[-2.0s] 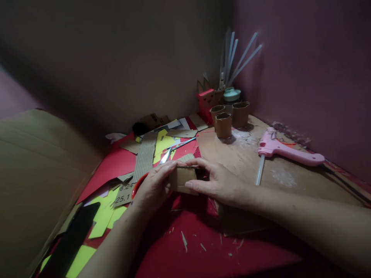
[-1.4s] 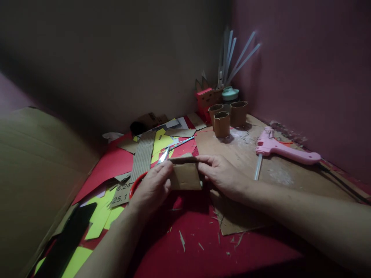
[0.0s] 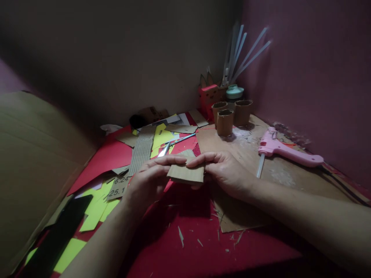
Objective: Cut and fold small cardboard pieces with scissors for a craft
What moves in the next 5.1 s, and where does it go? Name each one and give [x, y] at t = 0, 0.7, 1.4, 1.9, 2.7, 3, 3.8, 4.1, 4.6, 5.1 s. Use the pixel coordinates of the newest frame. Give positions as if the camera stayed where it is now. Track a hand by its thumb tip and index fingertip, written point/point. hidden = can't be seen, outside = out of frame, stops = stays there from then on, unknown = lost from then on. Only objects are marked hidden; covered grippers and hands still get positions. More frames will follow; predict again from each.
small folded brown cardboard piece: [187, 173] [190, 170] [187, 166] [194, 163] [199, 156] [190, 170] [189, 174] [189, 172] [191, 162] [190, 161]
left hand: [176, 169]/[185, 163] [184, 164]/[183, 153] [179, 160]/[183, 154] [185, 165]/[181, 161] [194, 180]/[190, 179] [178, 177]/[174, 175] [192, 180]/[189, 178] [190, 178]/[189, 176] [188, 169]/[190, 172] [181, 172]/[179, 171]
right hand: [199, 172]/[188, 168] [194, 172]/[193, 161] [193, 175]/[187, 155] [196, 150]/[186, 155] [202, 146]/[196, 142] [204, 165]/[188, 151] [194, 163]/[193, 158] [195, 163]/[193, 158] [196, 173]/[186, 147] [200, 181]/[185, 145]

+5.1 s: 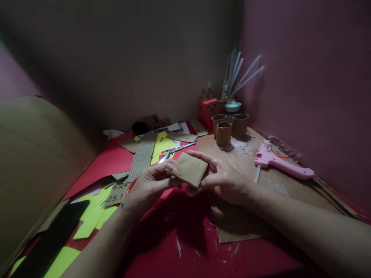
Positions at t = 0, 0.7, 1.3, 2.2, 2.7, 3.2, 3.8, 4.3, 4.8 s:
small folded brown cardboard piece: [191, 169] [179, 181] [181, 179] [199, 164] [196, 170] [198, 171] [196, 179] [201, 180] [193, 178]
left hand: [182, 179]/[180, 178] [179, 180]/[178, 180] [181, 177]/[179, 180] [189, 184]/[195, 179] [192, 181]/[186, 196] [185, 171]/[181, 164] [192, 178]/[195, 169] [198, 193]/[201, 172] [196, 191]/[198, 173]
right hand: [201, 189]/[187, 154] [196, 193]/[184, 151] [200, 189]/[185, 151] [202, 153]/[189, 156] [201, 151]/[181, 159] [204, 151]/[181, 169] [194, 169]/[180, 175] [197, 175]/[200, 168] [203, 180]/[193, 161]

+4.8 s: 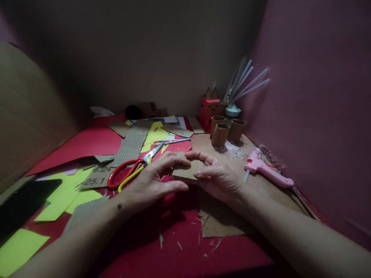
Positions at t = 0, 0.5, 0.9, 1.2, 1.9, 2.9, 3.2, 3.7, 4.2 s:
small folded brown cardboard piece: [188, 171] [190, 170] [189, 164] [186, 173] [191, 178] [184, 174] [185, 172] [184, 170] [187, 166]
left hand: [189, 184]/[193, 167] [185, 168]/[185, 163] [185, 165]/[181, 160] [181, 163]/[176, 166] [187, 183]/[183, 189] [185, 180]/[178, 190] [184, 178]/[175, 191] [181, 173]/[172, 186] [183, 175]/[189, 156]
right hand: [198, 175]/[191, 154] [197, 179]/[188, 154] [196, 171]/[191, 146] [187, 185]/[182, 163] [186, 167]/[190, 168] [188, 169]/[191, 168] [190, 167]/[191, 166] [183, 172]/[179, 170] [186, 167]/[181, 163]

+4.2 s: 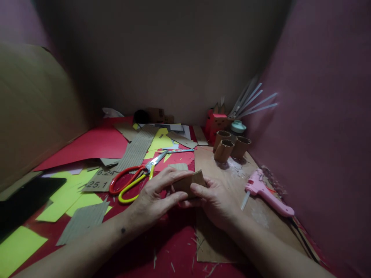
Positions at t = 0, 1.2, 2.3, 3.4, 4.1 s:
small folded brown cardboard piece: [190, 184] [183, 208] [185, 202] [187, 190] [188, 188]
left hand: [185, 192]/[193, 174] [182, 181]/[189, 178] [183, 176]/[184, 175] [184, 179]/[185, 179] [184, 188]/[184, 191]
right hand: [189, 186]/[184, 179] [184, 208]/[175, 201] [185, 202]/[177, 195] [187, 192]/[180, 184] [188, 192]/[186, 170]

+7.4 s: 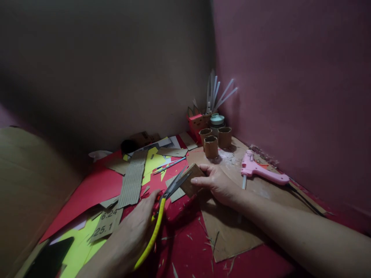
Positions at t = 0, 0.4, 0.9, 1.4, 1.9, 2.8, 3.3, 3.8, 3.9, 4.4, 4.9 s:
small folded brown cardboard piece: [192, 180] [193, 180] [192, 180] [193, 180] [193, 181] [193, 181] [193, 182] [193, 181] [193, 181] [193, 182] [190, 189]
left hand: [159, 217]/[163, 193] [158, 219]/[160, 193] [156, 218]/[160, 191] [152, 222]/[157, 194] [154, 218]/[160, 191] [156, 217]/[161, 192] [156, 218]/[162, 193] [158, 219]/[166, 197] [158, 220]/[166, 198] [156, 222]/[164, 199] [160, 223]/[163, 197]
right hand: [192, 184]/[188, 175] [192, 184]/[187, 174] [192, 184]/[187, 175] [192, 183]/[188, 174] [192, 184]/[187, 175] [191, 185]/[188, 175] [192, 185]/[188, 175] [192, 185]/[187, 175] [192, 186]/[188, 176] [193, 186]/[189, 177] [192, 192]/[186, 181]

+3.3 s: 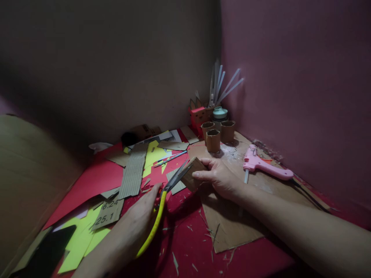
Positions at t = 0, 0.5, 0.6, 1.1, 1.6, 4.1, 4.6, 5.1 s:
small folded brown cardboard piece: [194, 175] [194, 174] [194, 174] [194, 175] [191, 181] [189, 185] [188, 182] [180, 183]
scissors with red and yellow handles: [166, 189] [165, 191] [166, 191] [165, 192] [168, 193] [156, 184] [150, 185] [132, 194]
left hand: [157, 209]/[162, 186] [158, 211]/[166, 189] [158, 211]/[166, 190] [156, 213]/[164, 191] [161, 214]/[164, 189] [151, 205]/[152, 181] [147, 199]/[148, 186] [177, 187]/[186, 188]
right hand: [193, 178]/[189, 168] [193, 178]/[188, 168] [193, 179]/[189, 168] [194, 178]/[190, 170] [192, 185]/[187, 174] [188, 188]/[185, 179] [191, 182]/[185, 176] [188, 191]/[190, 183]

